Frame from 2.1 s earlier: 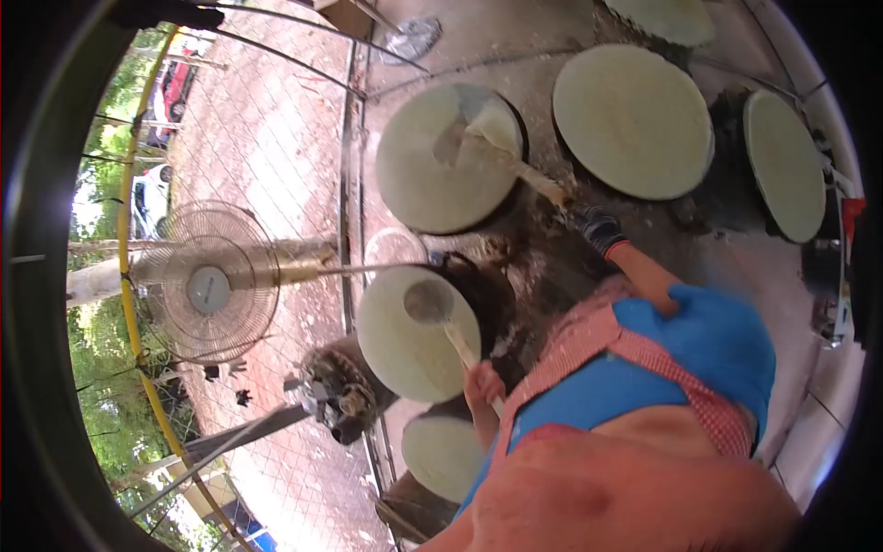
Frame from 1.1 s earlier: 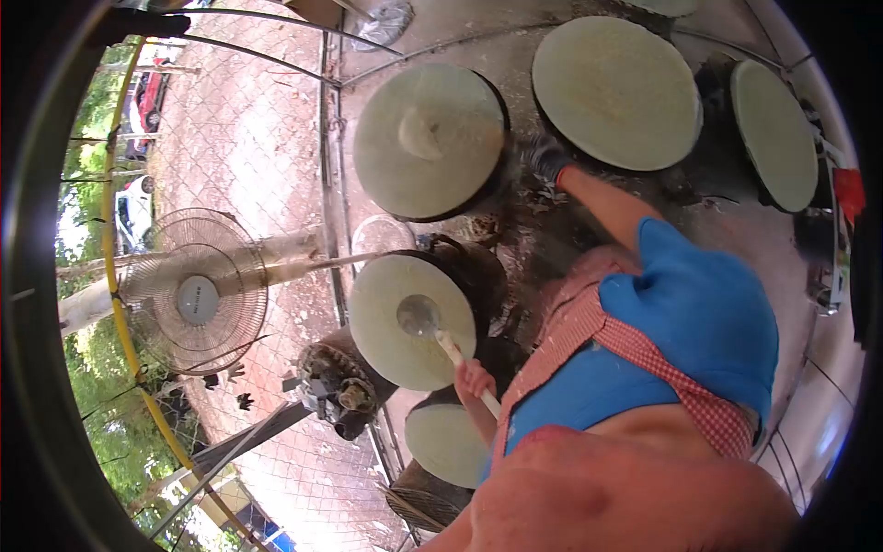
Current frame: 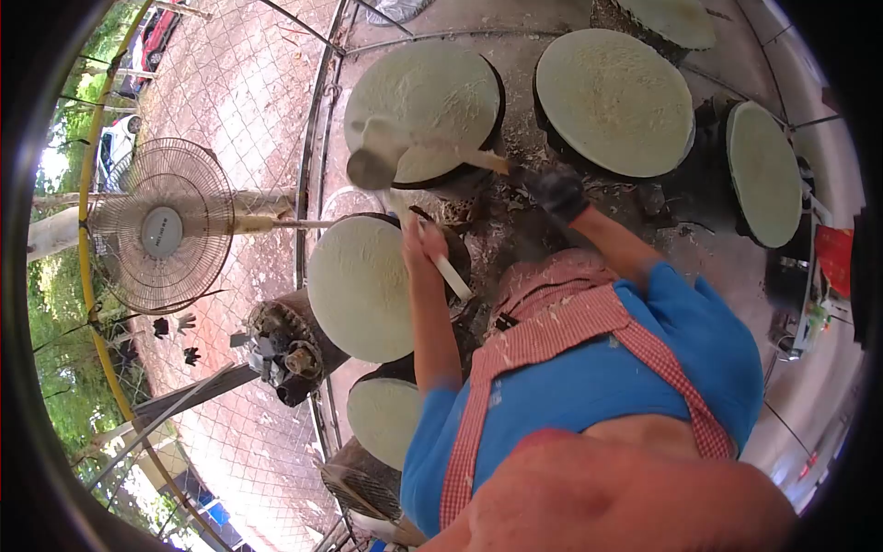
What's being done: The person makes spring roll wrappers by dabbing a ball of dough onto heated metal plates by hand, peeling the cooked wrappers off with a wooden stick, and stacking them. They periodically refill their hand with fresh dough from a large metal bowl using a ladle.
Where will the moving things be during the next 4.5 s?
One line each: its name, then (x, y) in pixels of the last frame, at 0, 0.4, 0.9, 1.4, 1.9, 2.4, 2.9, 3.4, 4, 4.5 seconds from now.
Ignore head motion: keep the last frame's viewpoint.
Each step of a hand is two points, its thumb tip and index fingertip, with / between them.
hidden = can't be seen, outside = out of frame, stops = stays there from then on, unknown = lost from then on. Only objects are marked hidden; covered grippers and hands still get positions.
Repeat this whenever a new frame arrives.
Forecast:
metal ladle with pale handle: (404, 215) (416, 250) (500, 299) (600, 282) (597, 303) (553, 298) (530, 277) (547, 293) (528, 282) (598, 223)
long flat wooden spreading stick: (455, 153) (466, 100) (579, 185) (718, 212) (710, 229) (637, 219) (667, 247) (570, 183) hidden hidden
thin round wrapper: (614, 103) (614, 103) (614, 103) (614, 103) (614, 103) (614, 103) (614, 103) (620, 102) (613, 53) outside
left hand: (408, 204)/(419, 220) (416, 260)/(425, 263) (491, 306)/(493, 322) (588, 294)/(610, 289) (591, 311)/(596, 332) (547, 304)/(548, 328) (521, 284)/(518, 308) (539, 304)/(539, 325) (522, 293)/(519, 314) (591, 248)/(603, 265)
right hand: (530, 182)/(523, 172) (517, 132)/(516, 124) (641, 243)/(635, 237) (744, 272)/(751, 259) (752, 274)/(756, 258) (677, 283)/(676, 278) (669, 319)/(667, 317) (648, 189)/(647, 178) (645, 30)/(645, 24) unknown

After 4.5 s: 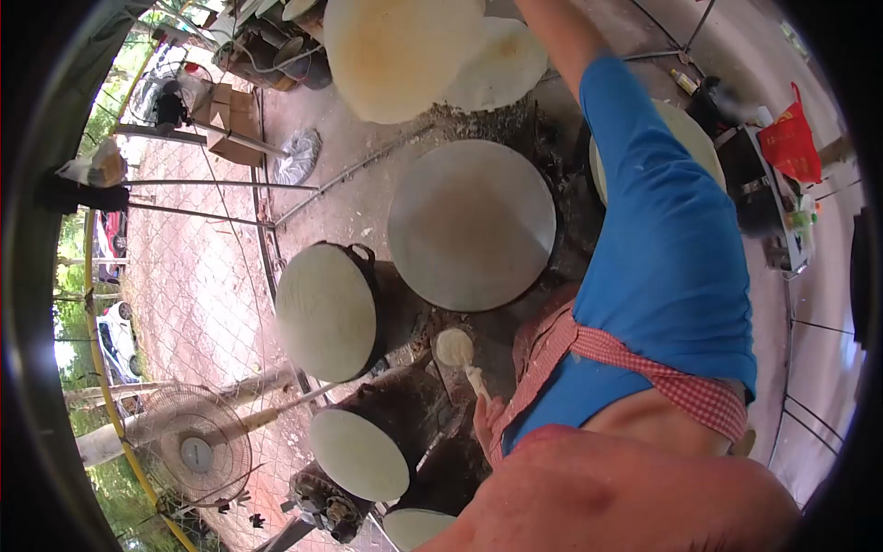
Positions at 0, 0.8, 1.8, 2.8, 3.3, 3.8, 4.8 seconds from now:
metal ladle with pale handle: (475, 378) (484, 372) (535, 394) (550, 403) hidden hidden (526, 401)
long flat wooden spreading stick: hidden (585, 70) (695, 161) (746, 177) hidden hidden (664, 149)
thin round wrapper: (403, 48) (480, 64) (480, 64) (480, 64) (480, 64) (480, 64) hidden
thin round wrapper: (690, 144) (690, 144) (703, 190) (691, 194) hidden hidden (479, 65)
left hand: (476, 401)/(488, 414) (486, 400)/(509, 398) (532, 416)/(542, 415) (545, 422)/(544, 445) unknown
right hand: outside (596, 90)/(603, 92) (715, 209)/(720, 202) (748, 202)/(750, 205) unknown

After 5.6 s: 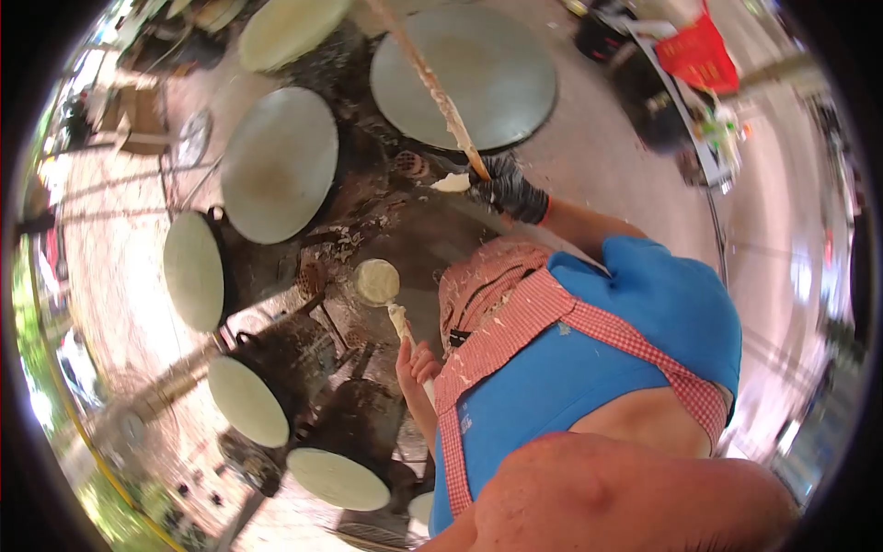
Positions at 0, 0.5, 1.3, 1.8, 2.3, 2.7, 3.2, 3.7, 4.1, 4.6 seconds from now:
metal ladle with pale handle: (400, 323) (400, 389) (364, 373) (411, 431) (564, 460) (573, 409) outside outside (359, 435) (239, 185)
long flat wooden spreading stick: (435, 90) (282, 274) (561, 149) (352, 376) (496, 481) (538, 448) outside (487, 527) (369, 352) (260, 171)
small torn scrap of wrapper: (450, 182) (461, 443) (439, 485) stops
left hand: (402, 340)/(408, 361) (410, 397)/(424, 407) (370, 391)/(376, 410) (419, 431)/(433, 433) (567, 447)/(565, 448) (569, 413)/(574, 410) outside (556, 549)/(549, 550) (366, 440)/(366, 441) (250, 193)/(241, 185)
right hand: (473, 192)/(468, 187) (339, 440)/(327, 431) (539, 196)/(536, 201) (359, 337)/(356, 324) (461, 474)/(456, 473) (507, 450)/(496, 449) (529, 548)/outside (471, 488)/(463, 481) (412, 297)/(412, 282) (334, 194)/(321, 175)

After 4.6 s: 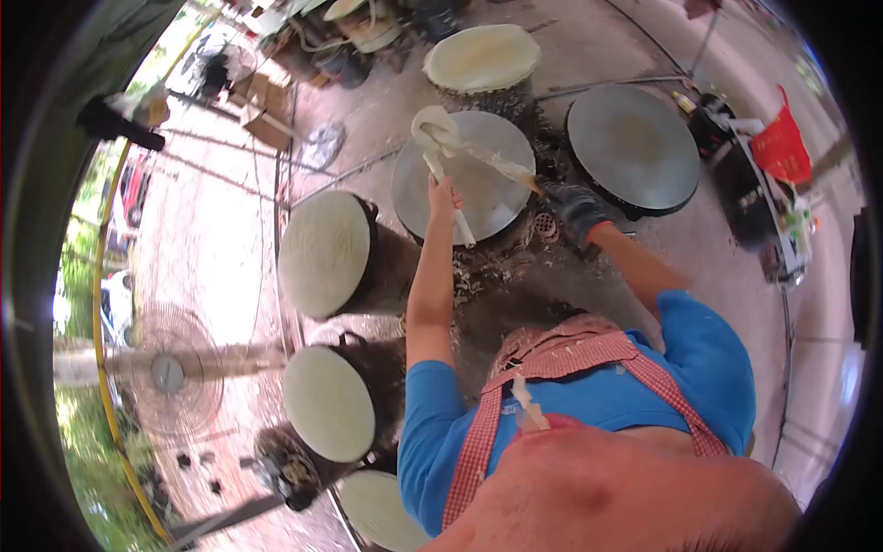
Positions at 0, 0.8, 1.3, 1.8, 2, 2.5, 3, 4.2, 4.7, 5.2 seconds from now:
metal ladle with pale handle: (439, 172) (405, 245) (408, 268) (423, 308) (437, 324) (442, 342) (449, 366) (439, 392) (435, 404) (451, 376)
long flat wooden spreading stick: (490, 159) (488, 145) (468, 171) (472, 172) (459, 160) (468, 188) (472, 190) (508, 248) (483, 251) (532, 198)
left hand: (450, 183)/(439, 174) (423, 275)/(403, 255) (426, 299)/(405, 279) (449, 324)/(425, 315) (460, 338)/(437, 330) (467, 350)/(445, 347) (474, 367)/(455, 368) (458, 404)/(444, 395) (454, 434)/(457, 437) (466, 401)/(467, 413)
right hand: (558, 203)/(549, 183) (505, 169)/(505, 166) (502, 189)/(500, 187) (521, 176)/(513, 170) (522, 164)/(513, 160) (520, 165)/(510, 165) (523, 156)/(514, 160) (562, 275)/(558, 267) (531, 261)/(528, 250) (555, 229)/(549, 222)

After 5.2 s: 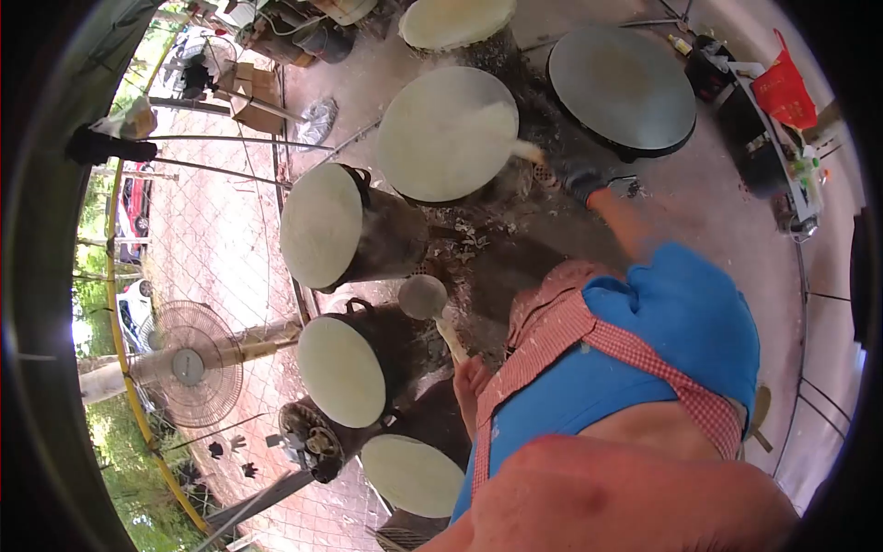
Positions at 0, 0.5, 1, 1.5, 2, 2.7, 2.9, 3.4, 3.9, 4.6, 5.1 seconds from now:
metal ladle with pale handle: (447, 333) (464, 306) (438, 334) (437, 318) (430, 217) (434, 313) (475, 395) (619, 461) (639, 439) (592, 477) (592, 496)
long flat wooden spreading stick: (516, 146) (466, 75) (506, 129) (460, 112) (512, 122) (465, 210) (408, 290) (539, 494) (574, 517) (438, 546) (369, 545)
thin round wrapper: hidden hidden hidden hidden hidden (535, 530) (535, 530) (535, 530) (538, 536) outside (412, 548)
left hand: (465, 358)/(466, 370) (480, 327)/(482, 340) (457, 354)/(460, 358) (438, 324)/(440, 338) (443, 218)/(440, 224) (452, 325)/(455, 314) (505, 390)/(497, 382) (627, 455)/(634, 449) (648, 428)/(652, 422) (606, 467)/(605, 463) (599, 489)/(591, 487)
right hand: (543, 176)/(537, 169) (505, 99)/(509, 97) (527, 150)/(531, 145) (520, 112)/(517, 104) (564, 163)/(555, 154) (535, 210)/(529, 211) (475, 247)/(470, 247) (516, 464)/(507, 466) (530, 524)/(532, 529) outside (394, 537)/(388, 526)

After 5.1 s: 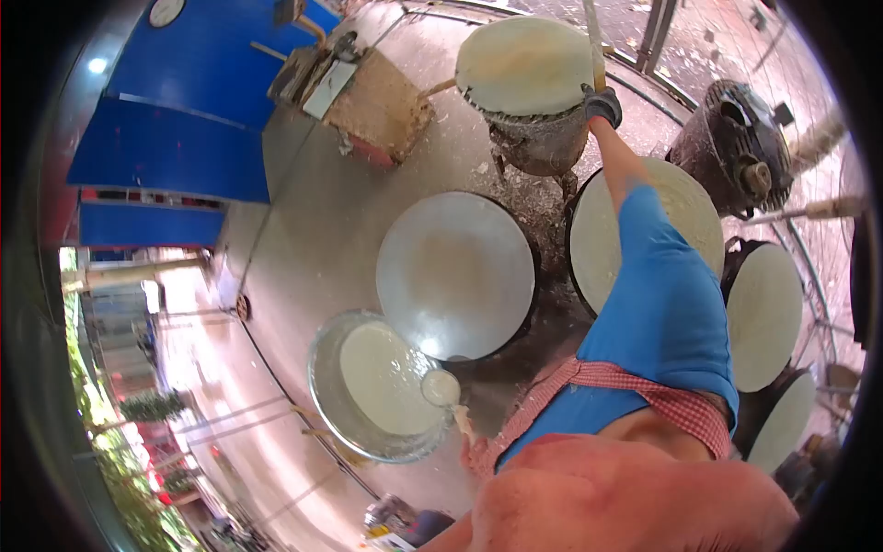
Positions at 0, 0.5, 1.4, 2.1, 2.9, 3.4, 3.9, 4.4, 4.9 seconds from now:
metal ladle with pale handle: (461, 417) (390, 437) (255, 535) (362, 468) (418, 282) (371, 319) (394, 369) (396, 382) (405, 418)
long flat wooden spreading stick: (595, 41) (386, 343) (263, 461) (419, 445) (506, 297) (458, 274) (486, 279) (440, 288) (465, 272)
left hand: (466, 435)/(476, 437) (401, 448)/(400, 444) (264, 535)/(263, 529) (358, 468)/(370, 468) (435, 299)/(415, 277) (389, 345)/(366, 322) (402, 401)/(387, 380) (412, 409)/(388, 392) (427, 436)/(402, 426)
right hand: (583, 88)/(601, 93) (412, 329)/(410, 313) (340, 471)/(333, 455) (474, 458)/(476, 446) (555, 345)/(554, 326) (489, 309)/(489, 297) (505, 319)/(510, 301) (505, 308)/(509, 305) (524, 291)/(512, 286)

